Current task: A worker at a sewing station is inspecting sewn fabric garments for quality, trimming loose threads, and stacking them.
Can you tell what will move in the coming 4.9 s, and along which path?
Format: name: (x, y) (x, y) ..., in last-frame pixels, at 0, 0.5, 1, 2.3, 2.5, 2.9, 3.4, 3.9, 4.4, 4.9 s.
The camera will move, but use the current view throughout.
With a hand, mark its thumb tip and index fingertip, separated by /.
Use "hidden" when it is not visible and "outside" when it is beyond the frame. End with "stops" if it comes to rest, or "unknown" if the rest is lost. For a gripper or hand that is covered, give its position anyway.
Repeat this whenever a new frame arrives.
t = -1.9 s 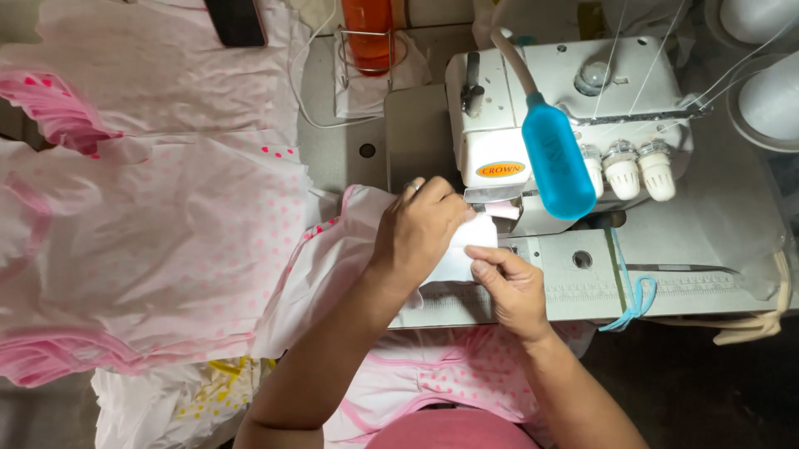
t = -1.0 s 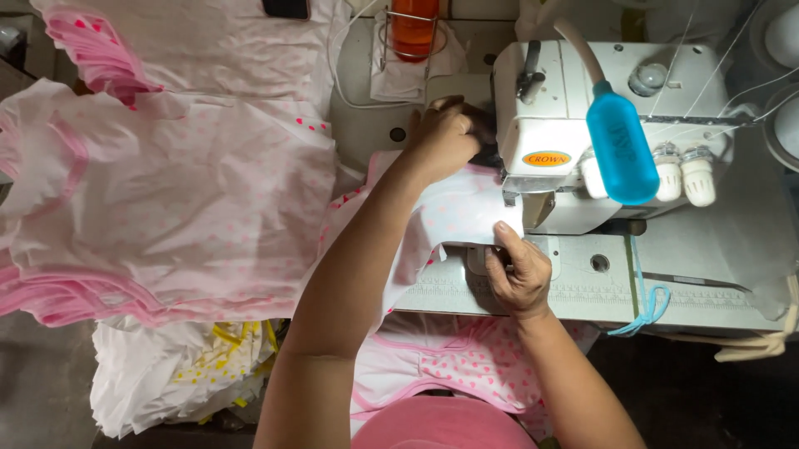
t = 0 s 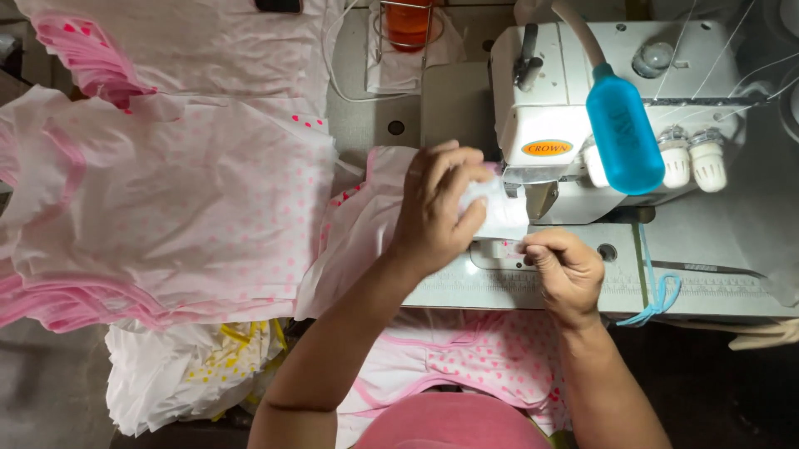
white and pink heart-print sleeveless shirt: (375, 224) (373, 222) (373, 225) (422, 290) (495, 278) (513, 317) (442, 367) (440, 277) (448, 275) (455, 291)
left hand: (482, 198)/(485, 188) (480, 194)/(495, 172) (477, 195)/(498, 170) (516, 289)/(515, 276) (584, 287)/(591, 276) (461, 363)/(478, 307) (424, 370)/(427, 304) (431, 176)/(437, 137) (487, 251)/(492, 242) (505, 274)/(493, 265)
right hand: (524, 243)/(521, 240) (513, 235)/(517, 239) (518, 248)/(513, 251) (583, 241)/(575, 241) (622, 268)/(584, 240) (578, 271)/(572, 270) (445, 342)/(441, 315) (493, 252)/(477, 253) (520, 235)/(515, 244) (510, 252)/(506, 256)

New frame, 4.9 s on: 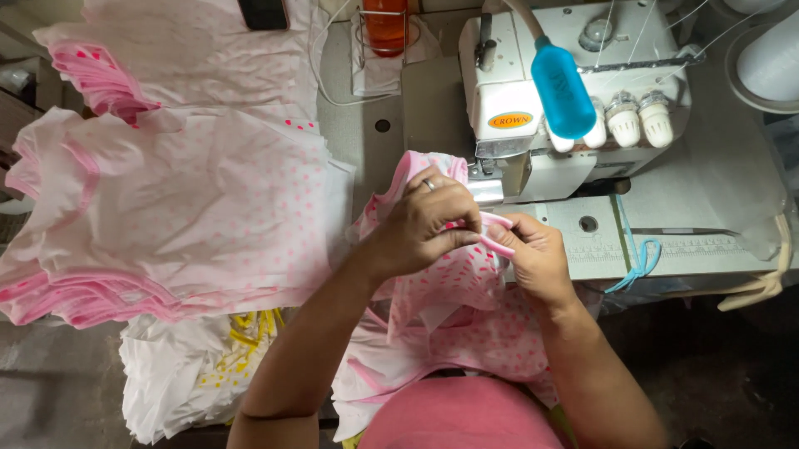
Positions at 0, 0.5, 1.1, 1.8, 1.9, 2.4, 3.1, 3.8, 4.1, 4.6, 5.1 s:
white and pink heart-print sleeveless shirt: (443, 259) (439, 273) (371, 352) (405, 317) (368, 294) (425, 239) (437, 234) (440, 220) (435, 214) (418, 197) (420, 211)
left hand: (485, 235)/(474, 229) (482, 248)/(473, 241) (421, 306)/(411, 300) (334, 277)/(332, 274) (316, 244)/(310, 241) (476, 189)/(471, 172) (482, 173)/(475, 173) (467, 140)/(463, 87) (471, 130)/(473, 124) (467, 196)/(463, 199) (442, 178)/(468, 149)
right hand: (493, 221)/(490, 227) (486, 249)/(473, 250) (451, 271)/(445, 281) (469, 316)/(472, 310) (439, 333)/(442, 328) (485, 283)/(495, 274) (485, 243)/(484, 253) (481, 234)/(477, 233) (479, 231)/(477, 233) (494, 192)/(498, 178) (490, 180)/(494, 186)

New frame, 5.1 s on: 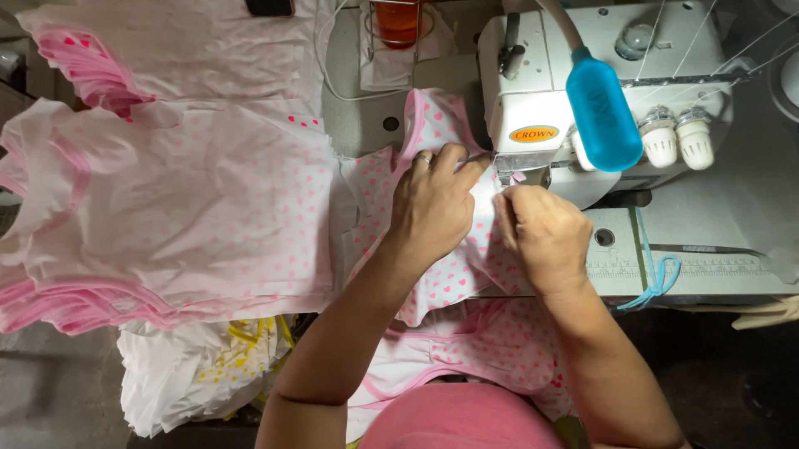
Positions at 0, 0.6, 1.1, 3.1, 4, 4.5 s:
right hand: (507, 195)/(511, 201) (500, 188)/(505, 194) (557, 194)/(557, 201) (497, 275)/(491, 270) (531, 299)/(522, 261) (508, 300)/(509, 301)

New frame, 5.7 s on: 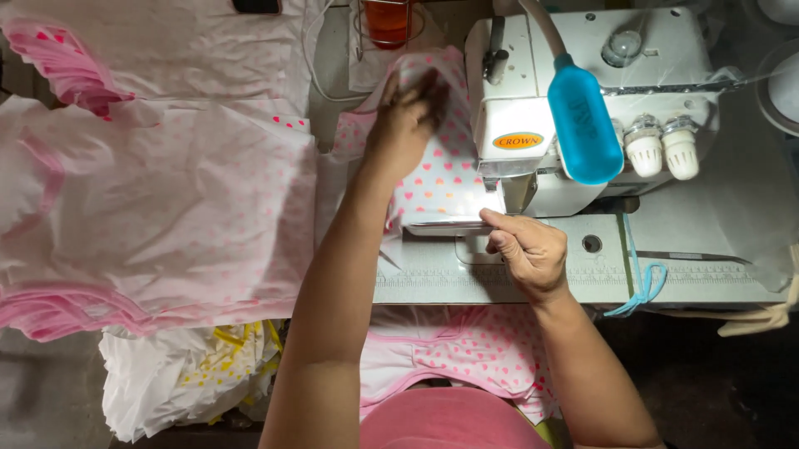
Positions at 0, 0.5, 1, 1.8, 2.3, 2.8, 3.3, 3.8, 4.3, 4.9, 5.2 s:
white and pink heart-print sleeveless shirt: (422, 156) (433, 277) (482, 402) (134, 212) stops
white and pink heart-print sleeveless shirt: (456, 355) hidden hidden (442, 356) (456, 357) (359, 317) (356, 274) (357, 278) (346, 276) (349, 286) (353, 284)
left hand: (441, 112)/(447, 92) (414, 258)/(409, 244) (383, 347)/(377, 336) (376, 353)/(392, 333) (423, 354)/(416, 354) (289, 230)/(290, 226) (363, 308)/(342, 302) (405, 286)/(411, 261) (411, 300)/(411, 298) (429, 315)/(430, 311) (422, 296)/(422, 292)
right hand: (494, 233)/(487, 218) (482, 283)/(493, 226) unknown

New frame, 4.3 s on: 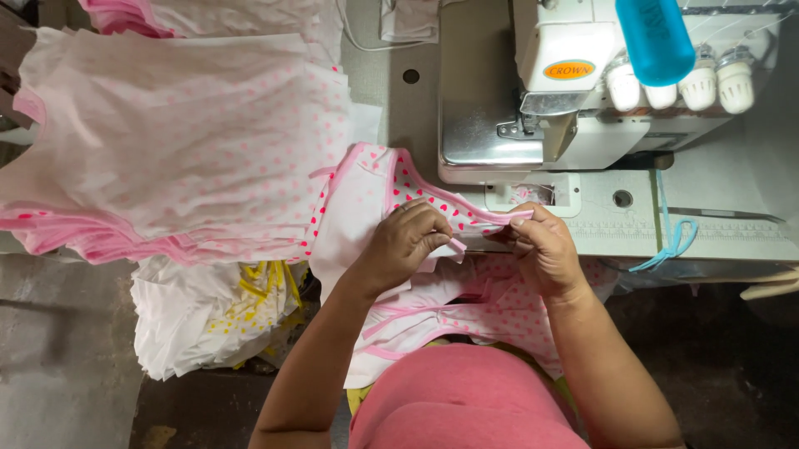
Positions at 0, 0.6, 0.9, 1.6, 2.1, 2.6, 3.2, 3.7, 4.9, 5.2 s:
white and pink heart-print sleeveless shirt: (381, 218) (385, 225) (388, 225) (385, 227) (416, 281) (422, 281) (415, 263) (392, 180) (435, 160) (441, 158)
left hand: (450, 236)/(449, 235) (472, 244)/(473, 241) (465, 228)/(466, 224) (466, 226)/(462, 219) (438, 213)/(432, 221) (428, 220)/(424, 230) (457, 180)/(442, 191) (528, 147)/(509, 148) (487, 78)/(513, 79) (484, 88)/(502, 13)
right hand: (512, 216)/(508, 216) (496, 221)/(493, 221) (478, 226)/(478, 217) (471, 231)/(472, 227) (478, 228)/(467, 228) (451, 245)/(464, 246) (453, 250)/(438, 244) (507, 199)/(504, 184) (522, 169)/(524, 147) (522, 170)/(523, 147)

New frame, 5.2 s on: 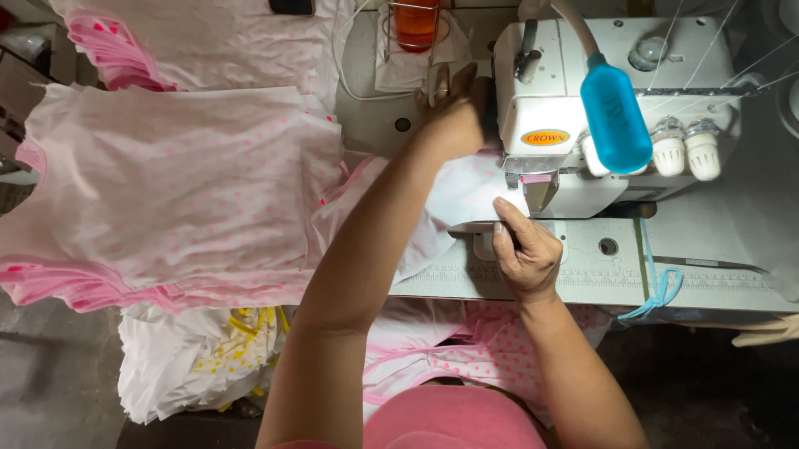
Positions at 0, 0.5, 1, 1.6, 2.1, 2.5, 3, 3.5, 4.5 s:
white and pink heart-print sleeveless shirt: (424, 212) (413, 218) (379, 223) (382, 215) (390, 200) (436, 277) (496, 285) (415, 375) (457, 262)
left hand: (465, 146)/(480, 78) (501, 159)/(494, 141) (477, 220)/(469, 221) (495, 186)/(496, 166) (449, 133)/(450, 114) (538, 267)/(538, 250) (489, 298)/(476, 269) (418, 368)/(422, 372) (481, 227)/(481, 220)
right hand: (503, 224)/(502, 203) (503, 224)/(504, 204) (500, 219)/(500, 203) (609, 216)/(607, 221) (599, 235)/(601, 221) (606, 239)/(605, 224) (526, 264)/(525, 264) (485, 340)/(485, 302) (525, 220)/(512, 229)

